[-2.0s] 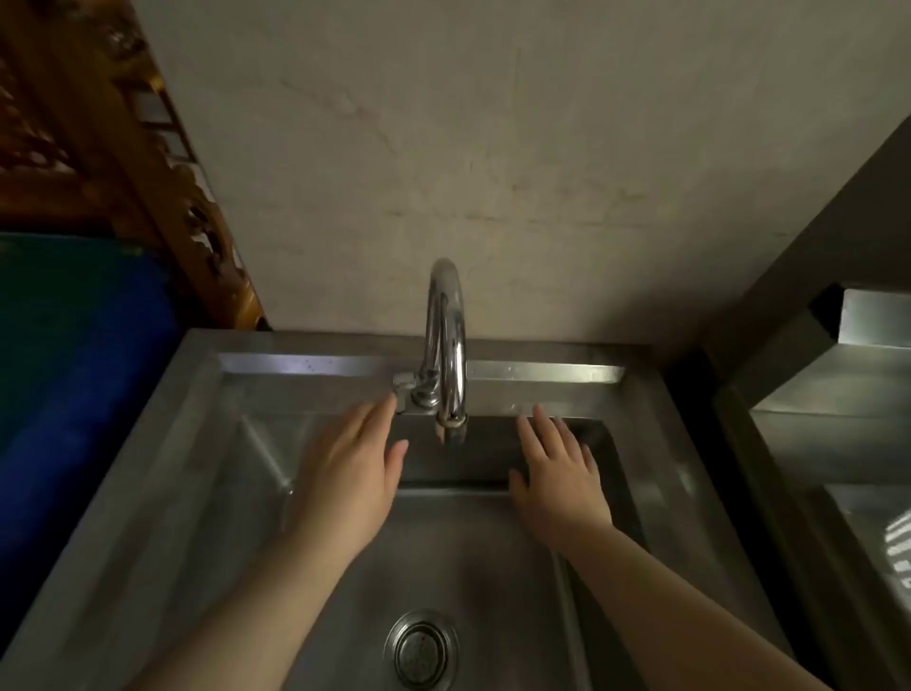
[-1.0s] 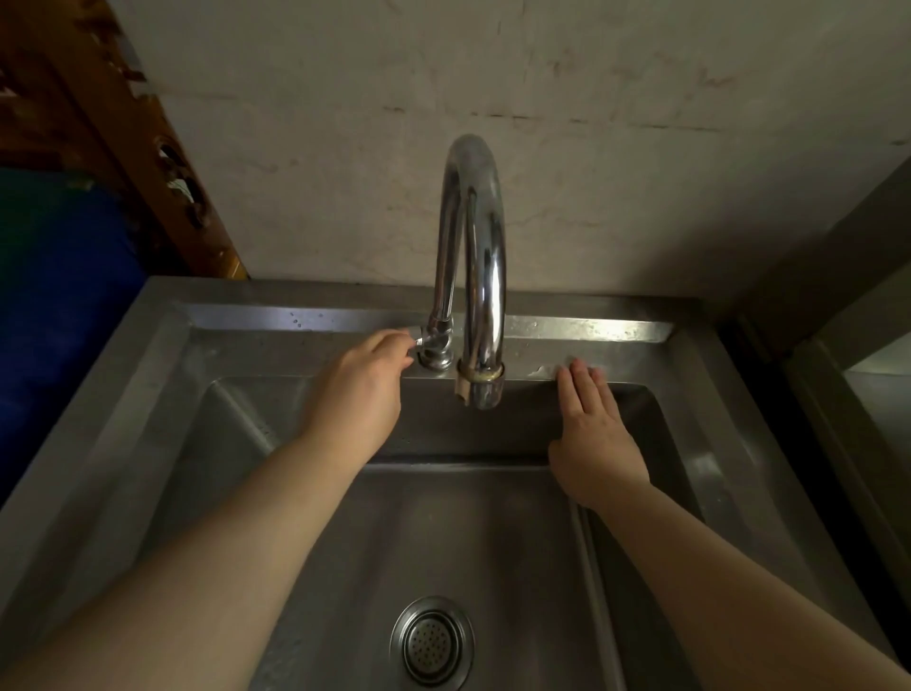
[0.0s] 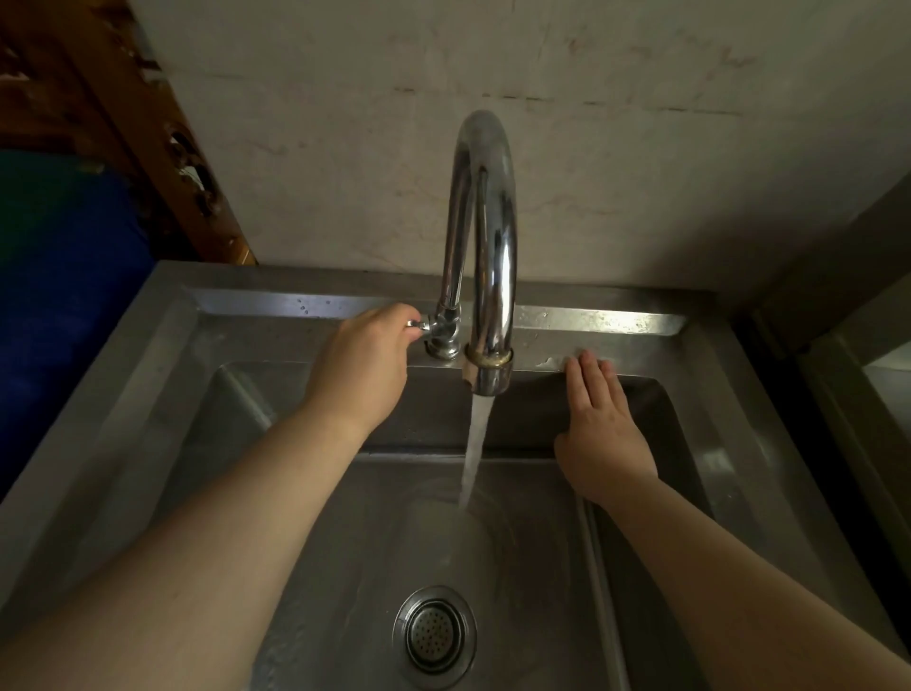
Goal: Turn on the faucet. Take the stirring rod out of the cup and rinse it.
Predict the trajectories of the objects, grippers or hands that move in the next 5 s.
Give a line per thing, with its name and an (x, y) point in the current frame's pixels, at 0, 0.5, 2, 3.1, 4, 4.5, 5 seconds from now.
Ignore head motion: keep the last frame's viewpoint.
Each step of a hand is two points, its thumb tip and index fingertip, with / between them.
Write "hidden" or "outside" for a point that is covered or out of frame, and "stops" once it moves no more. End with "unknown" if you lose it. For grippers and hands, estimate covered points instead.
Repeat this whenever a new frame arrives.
left hand: (408, 330)/(410, 339) (370, 385)/(361, 333) unknown

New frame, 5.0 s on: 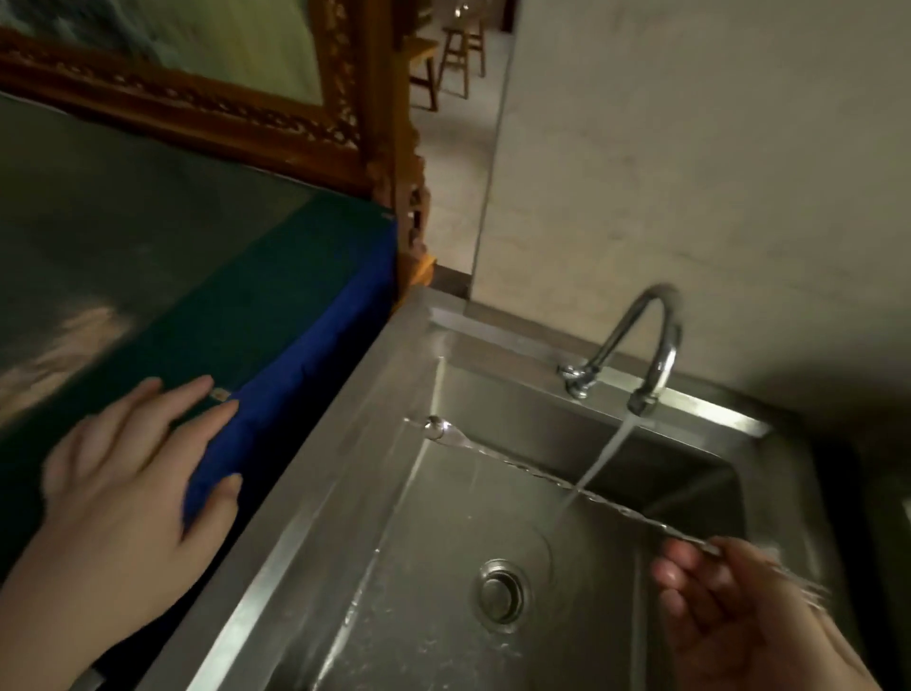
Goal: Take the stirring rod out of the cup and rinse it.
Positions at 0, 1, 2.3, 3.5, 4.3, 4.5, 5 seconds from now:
twisted metal stirring rod: (619, 509) (692, 544) (620, 475) (582, 496) (576, 582) (574, 604) (570, 624)
left hand: (226, 485)/(226, 412) (605, 447)/(602, 441) (608, 430)/(617, 420) (547, 529)/(550, 521) (543, 506)/(530, 481) (541, 518)/(533, 484) (442, 491)/(431, 450)
right hand: (713, 528)/(709, 547) (731, 607)/(724, 602) (608, 443)/(593, 471) (610, 434)/(600, 433) (564, 629)/(560, 638) (569, 640)/(560, 645) (569, 666)/(563, 664)

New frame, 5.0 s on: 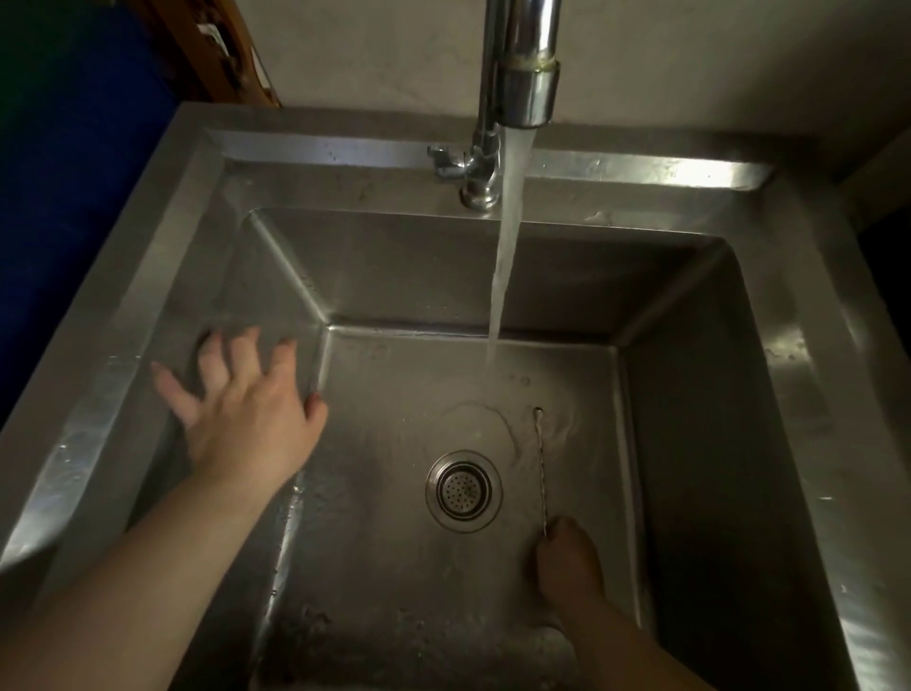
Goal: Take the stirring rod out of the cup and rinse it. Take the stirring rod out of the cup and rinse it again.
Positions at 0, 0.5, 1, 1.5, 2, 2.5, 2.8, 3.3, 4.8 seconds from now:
left hand: (315, 406)/(283, 355) (316, 392)/(288, 357) outside unknown
right hand: (553, 539)/(547, 538) (541, 527)/(541, 528) (272, 590)/(267, 582) outside outside outside outside unknown

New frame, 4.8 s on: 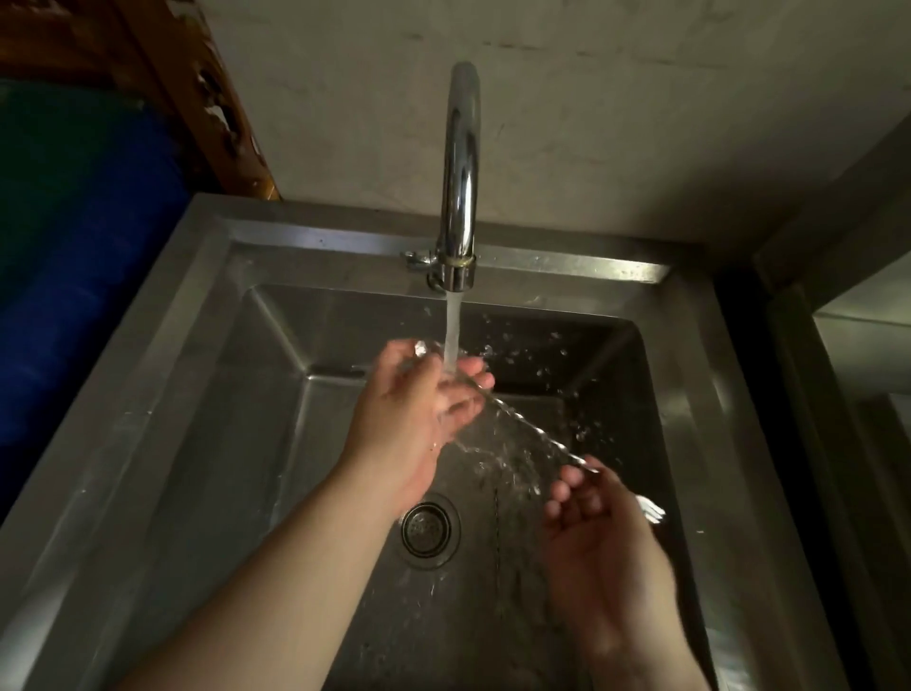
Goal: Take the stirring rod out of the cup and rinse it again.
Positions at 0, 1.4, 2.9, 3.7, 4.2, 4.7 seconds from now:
twisted metal stirring rod: (538, 432) (423, 380) (434, 465) (459, 504) stops
left hand: (435, 351)/(445, 352) (353, 274)/(360, 260) (419, 371)/(406, 342) (397, 285)/(403, 250) (397, 291)/(414, 252) (393, 303)/(415, 265)
right hand: (589, 470)/(578, 463) (449, 409)/(439, 423) (447, 539)/(444, 547) (452, 551)/(467, 523) stops

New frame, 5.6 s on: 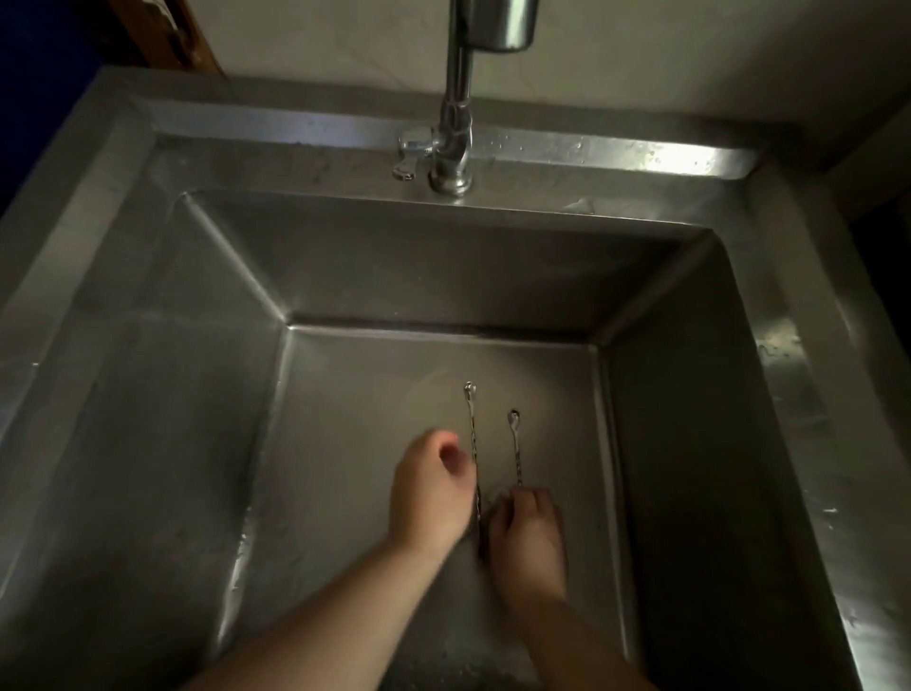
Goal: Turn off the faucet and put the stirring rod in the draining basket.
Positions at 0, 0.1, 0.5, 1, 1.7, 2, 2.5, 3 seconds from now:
twisted metal stirring rod: (520, 480) (520, 485) (521, 493) (513, 472) (889, 406) hidden hidden hidden
twisted metal stirring rod: (477, 473) (477, 473) (477, 473) (461, 458) (540, 348) hidden hidden outside
left hand: (457, 453)/(458, 442) (474, 488)/(473, 486) (481, 497)/(474, 500) (460, 480)/(458, 491) (523, 507)/(531, 517) unknown
right hand: (502, 509)/(502, 508) (518, 503)/(516, 506) (534, 510)/(526, 511) (516, 484)/(515, 492) (755, 478)/(765, 524) unknown

